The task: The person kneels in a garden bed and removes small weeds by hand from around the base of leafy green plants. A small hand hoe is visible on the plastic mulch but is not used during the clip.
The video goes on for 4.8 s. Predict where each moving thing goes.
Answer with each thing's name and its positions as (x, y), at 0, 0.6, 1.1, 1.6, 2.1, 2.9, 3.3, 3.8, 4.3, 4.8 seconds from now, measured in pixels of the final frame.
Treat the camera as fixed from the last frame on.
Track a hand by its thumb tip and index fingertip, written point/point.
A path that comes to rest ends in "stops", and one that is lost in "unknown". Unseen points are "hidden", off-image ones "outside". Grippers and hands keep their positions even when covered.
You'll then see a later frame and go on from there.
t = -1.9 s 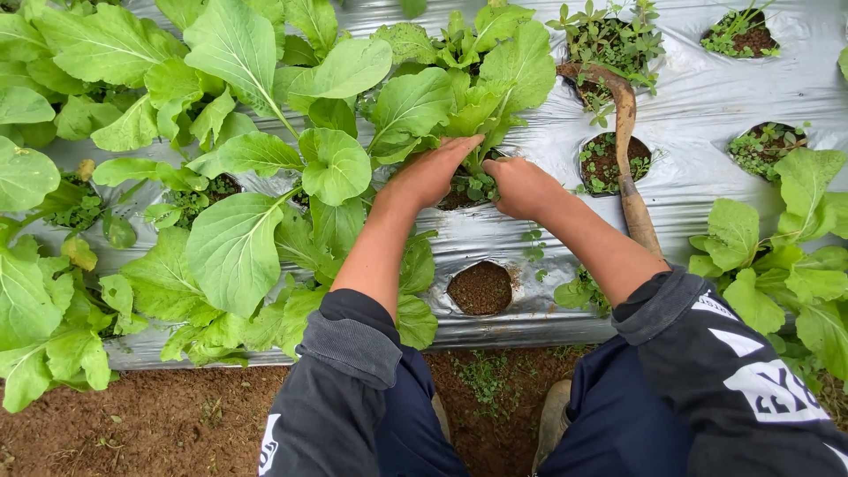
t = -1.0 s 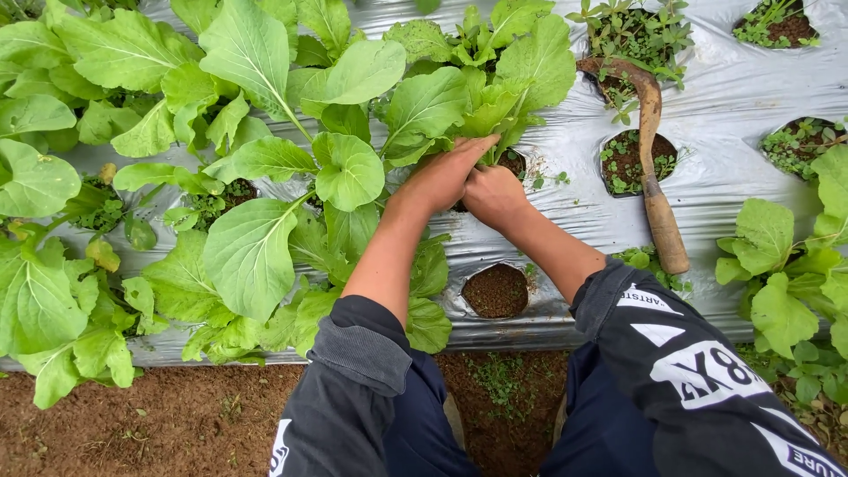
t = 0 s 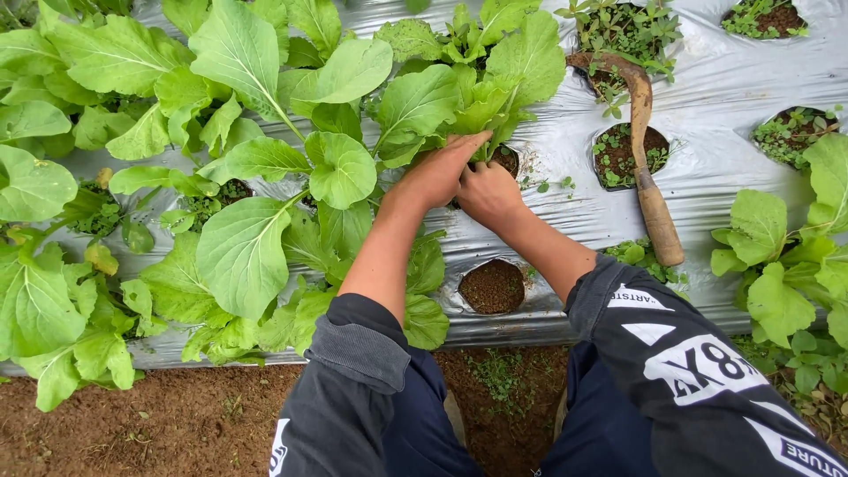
leafy weed clump: hidden hidden (502, 210) (514, 342) stops
small weed sprigs with roots: hidden hidden hidden hidden hidden hidden hidden (511, 166) (501, 164) (491, 161)
right hand: (467, 185)/(465, 185) (465, 181)/(468, 189) (519, 218)/(511, 207) (530, 206)/(532, 206) (512, 171)/(516, 168) (503, 164)/(505, 155) (510, 163)/(505, 163) (519, 165)/(514, 163) (509, 186)/(508, 172) (492, 167)/(486, 164)

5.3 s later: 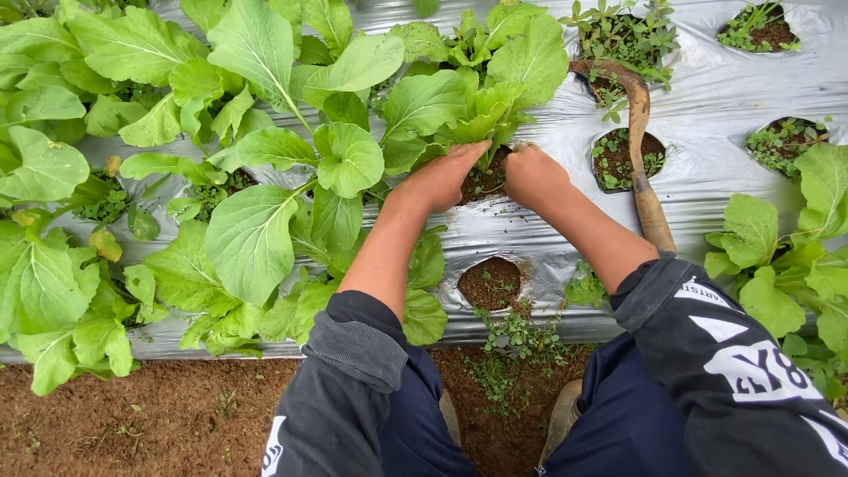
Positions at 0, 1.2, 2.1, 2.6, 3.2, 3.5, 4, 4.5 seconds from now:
small weed sprigs with roots: hidden (515, 165) (484, 193) (476, 233) (510, 324) hidden hidden hidden
left hand: (439, 187)/(486, 141) (439, 185)/(486, 141) (440, 188)/(485, 143) (438, 189)/(486, 148) (446, 236)/(491, 199) (463, 243)/(489, 214) (479, 246)/(508, 223) (501, 236)/(532, 212)
right hand: (513, 179)/(516, 174) (521, 168)/(512, 162) (485, 190)/(493, 167) (481, 236)/(471, 227) (521, 315)/(501, 309) (517, 312)/(509, 299) (574, 272)/(569, 267) (648, 221)/(663, 211)

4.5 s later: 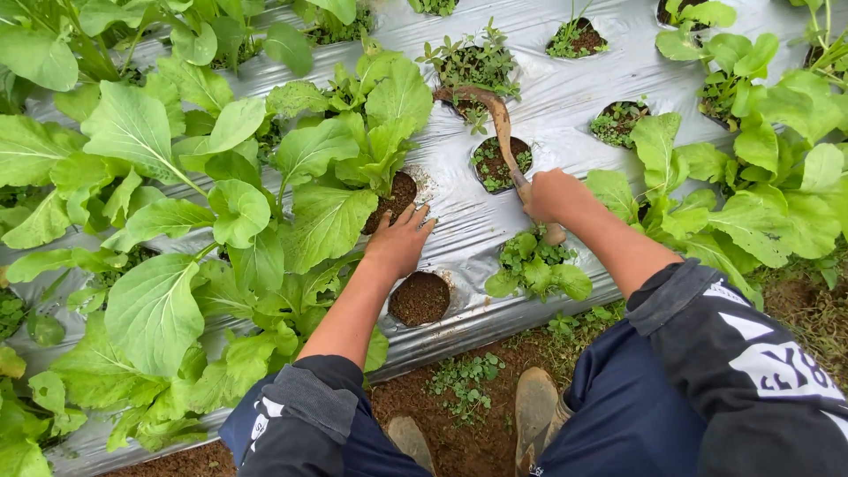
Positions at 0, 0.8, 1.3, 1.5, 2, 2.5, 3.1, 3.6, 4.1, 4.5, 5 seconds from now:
curved hand hoe with wooden handle: (507, 155) (499, 130) (439, 175) (425, 182) stops
bunch of tiny weed seedlings: (493, 164) (493, 164) (493, 164) (493, 164) (493, 164) (490, 161) (488, 154) (501, 151) (485, 161) (514, 138) (492, 161)
left hand: (411, 249)/(434, 222) (418, 244)/(438, 215) (416, 227)/(425, 210) (425, 221)/(429, 199) (477, 239)/(483, 207) (467, 242)/(482, 210) (467, 239)/(482, 210) (468, 240)/(484, 203) (467, 233)/(471, 183) stops
right hand: (529, 208)/(541, 198) (490, 187)/(517, 183) (438, 220)/(460, 203) (456, 197)/(460, 194) (519, 174)/(516, 158) (495, 185)/(486, 179) (482, 174)/(483, 158) (501, 160)/(503, 150) (483, 163)/(479, 156) (517, 146)/(512, 145) (491, 157)/(499, 133)

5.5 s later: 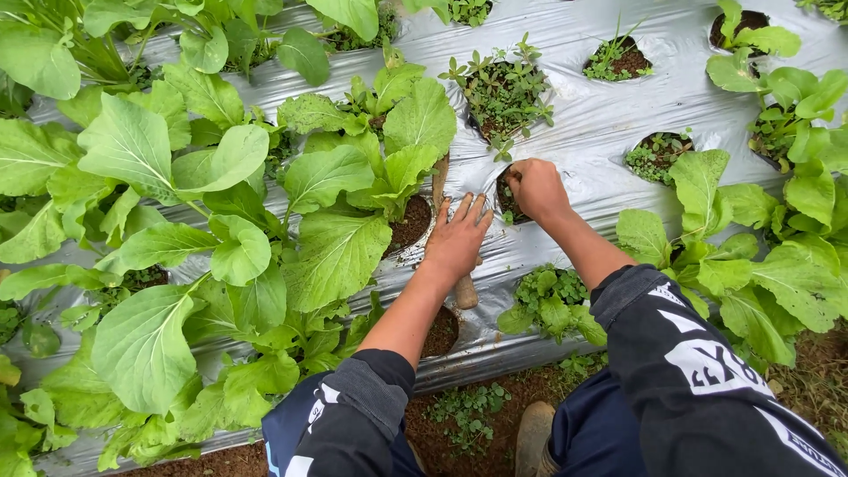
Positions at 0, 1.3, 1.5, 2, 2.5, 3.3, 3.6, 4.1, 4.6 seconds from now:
right hand: (515, 182)/(511, 184) (503, 192)/(500, 191) (514, 184)/(516, 188) (527, 188)/(520, 178) (529, 191)/(516, 177) (525, 186)/(513, 181) (534, 189)/(519, 180) (533, 192)/(530, 175) (521, 185)/(513, 178)

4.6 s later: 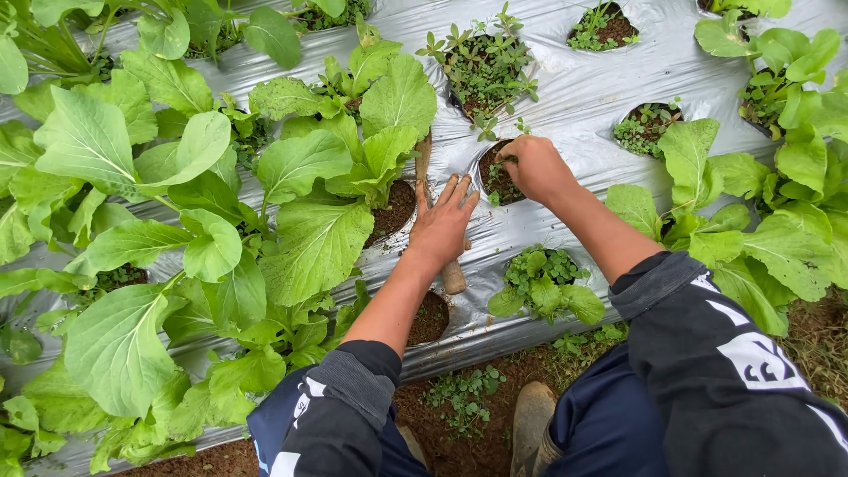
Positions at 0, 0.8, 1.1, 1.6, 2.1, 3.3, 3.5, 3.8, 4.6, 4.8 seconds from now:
bunch of tiny weed seedlings: (501, 170) (505, 175) (503, 192) (519, 150) (509, 182) (507, 174) stops
right hand: (507, 166)/(499, 160) (504, 178)/(504, 172) (496, 205)/(491, 186) (525, 151)/(519, 142) (504, 200)/(518, 170) (527, 160)/(510, 153) (518, 162)/(512, 153) (521, 169)/(529, 160) (530, 167)/(531, 174) (521, 167)/(521, 167)

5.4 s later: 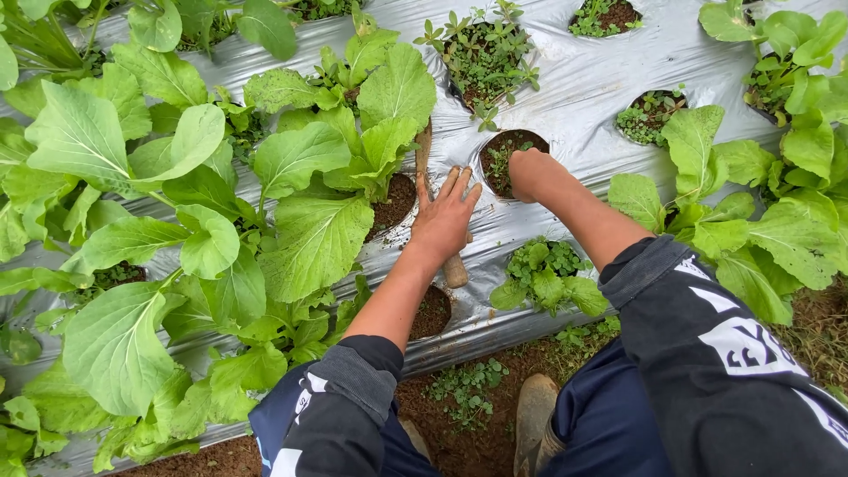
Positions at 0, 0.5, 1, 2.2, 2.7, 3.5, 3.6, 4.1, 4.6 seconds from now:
bunch of tiny weed seedlings: (501, 163) (503, 159) (507, 143) (504, 159) (501, 164) (496, 162) (495, 149) (494, 162) (502, 162)
right hand: (518, 184)/(526, 188) (515, 173)/(509, 147) (516, 155)/(511, 140) (527, 146)/(525, 146) (515, 176)/(512, 166) (506, 172)/(506, 171) (517, 152)/(513, 151) (506, 179)/(500, 162) (520, 174)/(507, 145)

